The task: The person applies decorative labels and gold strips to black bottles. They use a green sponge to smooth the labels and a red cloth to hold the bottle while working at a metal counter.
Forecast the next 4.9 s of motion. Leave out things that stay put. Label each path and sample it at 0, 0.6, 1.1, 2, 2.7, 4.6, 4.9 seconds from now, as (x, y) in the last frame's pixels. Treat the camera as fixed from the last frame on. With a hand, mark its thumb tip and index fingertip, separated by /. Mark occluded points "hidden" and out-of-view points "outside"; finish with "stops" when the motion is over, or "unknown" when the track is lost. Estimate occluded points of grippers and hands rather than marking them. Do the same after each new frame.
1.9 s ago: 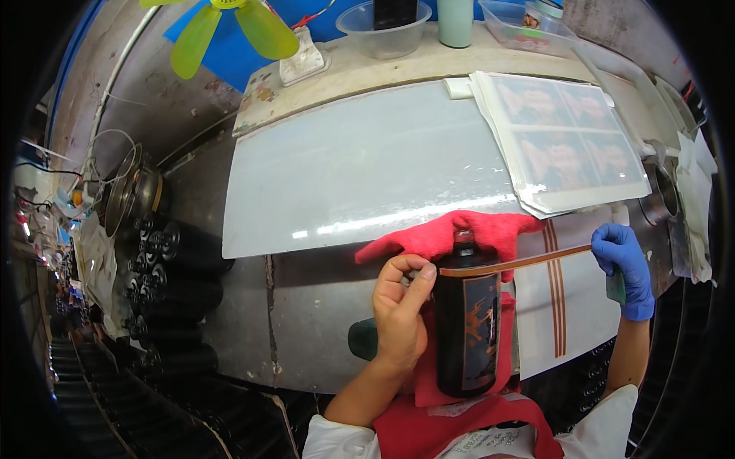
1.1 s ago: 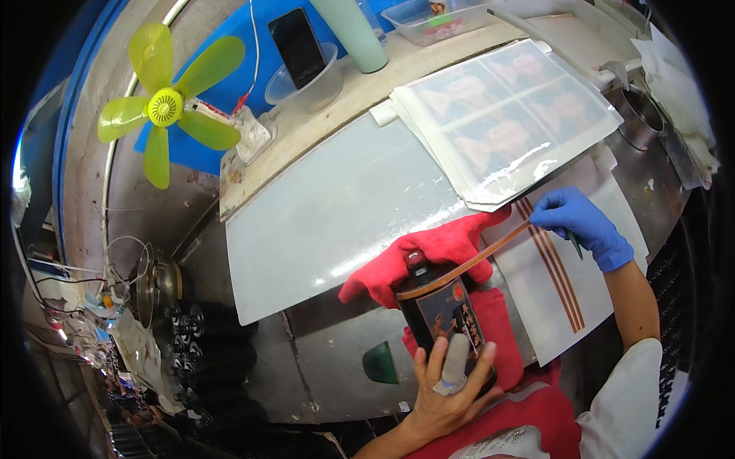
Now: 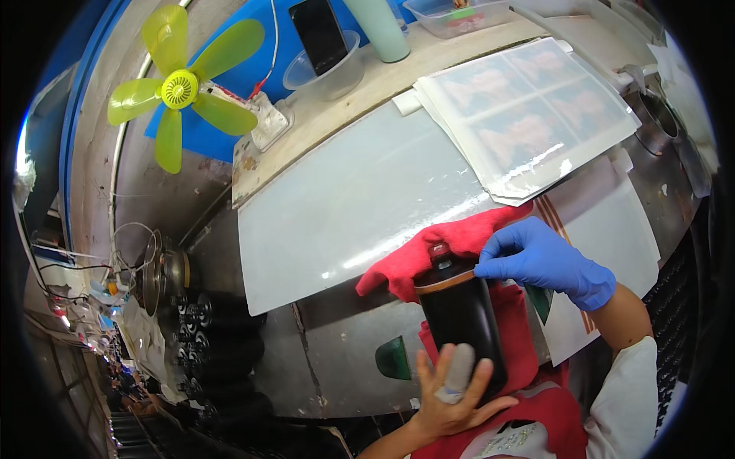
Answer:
gold strip: (450, 282) (443, 292) (451, 285) (453, 284) (449, 286) (451, 270) (428, 282)
green scraper: (539, 303) (542, 325) (553, 296) (548, 294) (542, 297) (506, 268) (461, 275)
left hand: (511, 399)/(484, 356) (515, 392)/(483, 347) (518, 386)/(491, 346) (519, 391)/(488, 346) (501, 400)/(477, 355) (483, 386)/(441, 328) (505, 377)/(506, 344)
right hand: (480, 272)/(484, 274) (479, 292)/(484, 290) (493, 268)/(499, 271) (493, 262)/(496, 265) (485, 263)/(492, 265) (508, 261)/(506, 230) (475, 276)/(470, 240)

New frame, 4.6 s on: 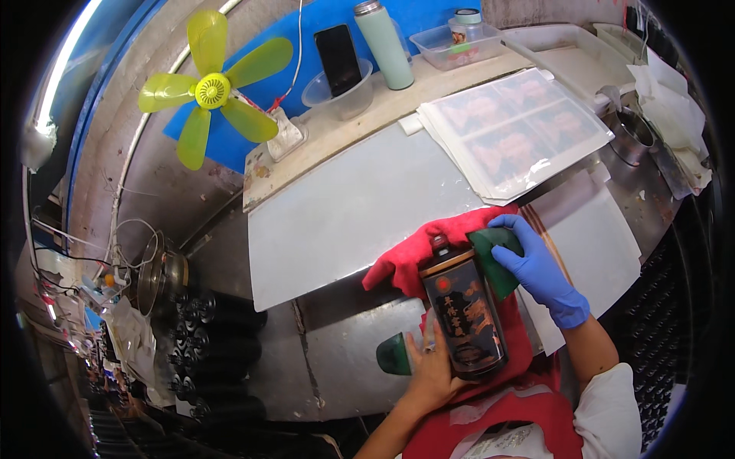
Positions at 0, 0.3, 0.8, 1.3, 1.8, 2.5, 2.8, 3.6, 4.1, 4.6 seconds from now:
gold strip: (447, 264) (428, 269) (431, 268) (436, 266) (444, 260) stops
gold strip: (544, 233) (544, 233) (544, 233) (544, 233) (544, 233) (563, 265) (574, 283) (534, 458) (534, 366) (533, 346)
green scraper: (495, 257) (458, 257) (461, 257) (474, 258) (595, 295) (580, 359) (595, 372) (620, 348) (638, 329) (623, 310)
left hand: (479, 378)/(438, 322) (501, 366)/(499, 327) (500, 372)/(491, 337) (492, 375)/(452, 336) (485, 371)/(433, 331) (476, 367)/(433, 328) (480, 367)/(437, 327) (558, 426)/(571, 388) (460, 392)/(457, 390) (465, 375)/(458, 378)
right hand: (496, 250)/(493, 225) (469, 257)/(464, 228) (474, 258)/(467, 229) (481, 254)/(478, 227) (604, 262)/(599, 272) (583, 323)/(579, 331) (597, 339)/(592, 344) (603, 423)/(615, 408) (612, 311)/(615, 311) (596, 294)/(598, 297)

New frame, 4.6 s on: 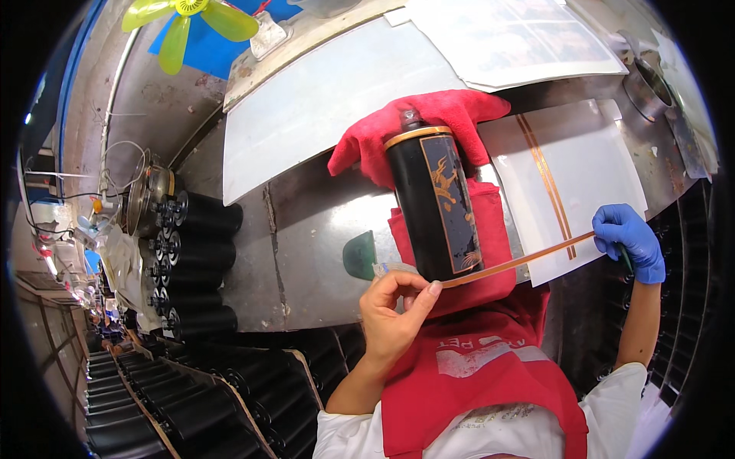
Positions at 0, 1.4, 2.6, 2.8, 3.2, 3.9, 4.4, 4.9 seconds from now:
gold strip: (519, 262) (521, 255) (479, 276) (483, 273) (449, 284) (454, 283) (466, 280) (466, 281)
green scraper: (626, 259) (607, 254) (551, 305) (558, 304) (515, 319) (518, 318) (520, 306) (548, 257)
left hand: (435, 286)/(426, 289) (477, 277)/(455, 220) (464, 292)/(421, 221) (465, 287)/(446, 226) (452, 289)/(395, 225) (465, 293)/(419, 219) (447, 286)/(395, 213) (481, 284)/(403, 210)
right hand: (598, 229)/(600, 235) (578, 223)/(581, 231) (513, 270)/(517, 273) (520, 270)/(522, 272) (480, 281)/(483, 278) (481, 280)/(487, 277) (482, 263)/(487, 269) (542, 249)/(543, 228)

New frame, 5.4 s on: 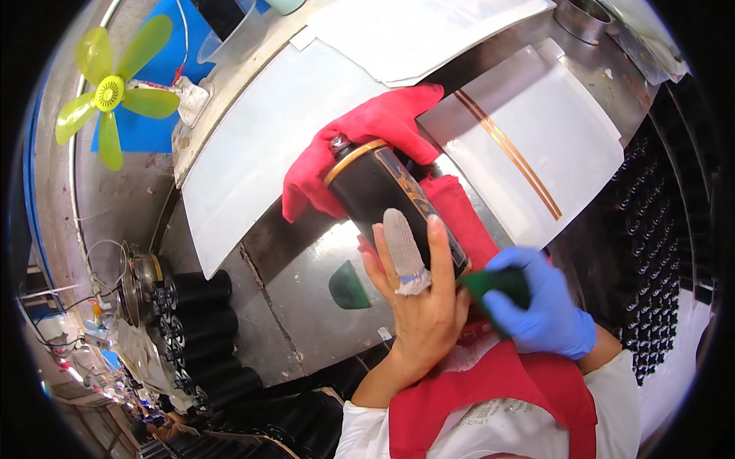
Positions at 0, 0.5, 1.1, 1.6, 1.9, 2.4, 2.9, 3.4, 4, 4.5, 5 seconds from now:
black bottle with gold label: (388, 204) (386, 228) (386, 228) (381, 231) (384, 223) (385, 229) (383, 225) (393, 230) (391, 234) (642, 289) (609, 314)
gold strip: (353, 157) (349, 164) (347, 163) (344, 164) (350, 162) (349, 163) (353, 163) (342, 171) (347, 174) (643, 286) hidden
gold strip: (465, 270) (432, 297) (434, 299) (427, 302) (417, 307) (429, 301) (410, 308) (444, 292) (429, 308) (598, 293) hidden
green scraper: (496, 291) (491, 272) (485, 277) (479, 280) (457, 301) (487, 285) (496, 277) (408, 167) (402, 138) (669, 357) (600, 331)
left hand: (455, 281)/(427, 225) (417, 294)/(360, 254) (426, 291)/(349, 252) (431, 302)/(357, 255) (421, 294)/(364, 253) (428, 302)/(350, 273) (454, 297)/(472, 287) (436, 310)/(440, 315) (468, 331)/(480, 326) (376, 321)/(369, 328) (551, 276)/(553, 269)
right hand: (496, 290)/(498, 258) (489, 266)/(488, 239) (484, 266)/(484, 240) (477, 269)/(478, 243) (463, 301)/(461, 268) (482, 274)/(483, 248) (497, 262)/(490, 242) (347, 150)/(347, 130) (334, 153)/(355, 146) (665, 310)/(671, 301) (615, 319)/(613, 324)

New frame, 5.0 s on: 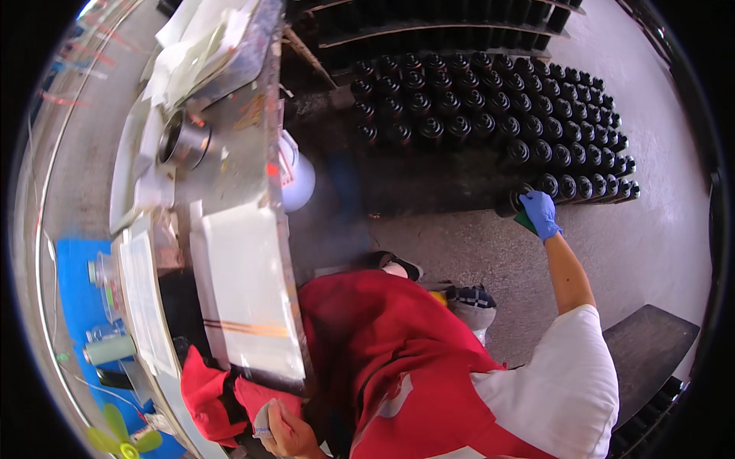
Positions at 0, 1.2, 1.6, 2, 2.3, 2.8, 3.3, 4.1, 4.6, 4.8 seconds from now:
green scraper: (525, 220) hidden hidden (269, 372) (257, 429) (255, 395) (188, 347) (155, 175) (165, 264) (177, 282)
plain black bottle: hidden hidden outside outside (249, 455) (243, 418) (246, 417) (247, 420) stops
translucent cover sheet: (140, 293) (140, 293) (140, 293) (140, 293) (140, 293) (140, 293) (152, 306) (141, 199) (136, 241) (137, 240)
left hand: (279, 404)/(272, 402) (279, 451)/(270, 452) outside outside (207, 448)/(211, 449) (253, 425)/(238, 417) (259, 426)/(243, 416) unknown
right hand: (522, 195)/(527, 198) (536, 138)/(534, 134) (374, 127)/(365, 128) (245, 367)/(233, 363) (278, 448)/(242, 425) (241, 402)/(230, 387) (181, 357)/(174, 351) (124, 182)/(132, 175) (146, 280)/(133, 255) (151, 277)/(140, 270)

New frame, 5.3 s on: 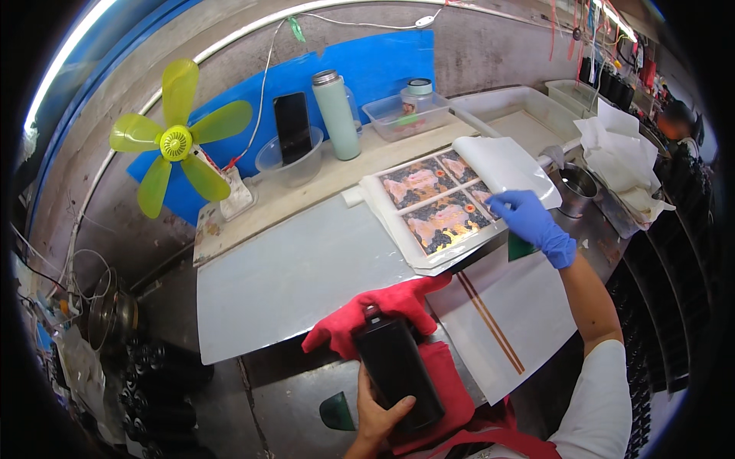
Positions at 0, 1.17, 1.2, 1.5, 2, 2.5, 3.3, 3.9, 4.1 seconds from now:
green scraper: (519, 246) (630, 174) (625, 180) (582, 201) (595, 176) (593, 208) (590, 120) (592, 140) (597, 154)
plain black bottle: (399, 372) (398, 373) (399, 372) (388, 374) (386, 376) (385, 379) (398, 371) (394, 374) (393, 374)
translucent cover sheet: (508, 169) (627, 120) (632, 122) (626, 134) stops
grey rag: (552, 155) (552, 155) (552, 155) (552, 155) (564, 148) (580, 189) (520, 114) (566, 128) (572, 121)
left hand: (416, 398)/(371, 354) (414, 396)/(370, 355) (415, 396)/(372, 354) (402, 402)/(363, 365) unknown
right hand: (495, 212)/(490, 203) (623, 143)/(620, 144) (620, 152)/(617, 152) (569, 178)/(572, 177) (587, 148)/(586, 154) (588, 182)/(593, 182) (560, 63)/(555, 72) (582, 100)/(576, 101) (593, 117)/(585, 121)

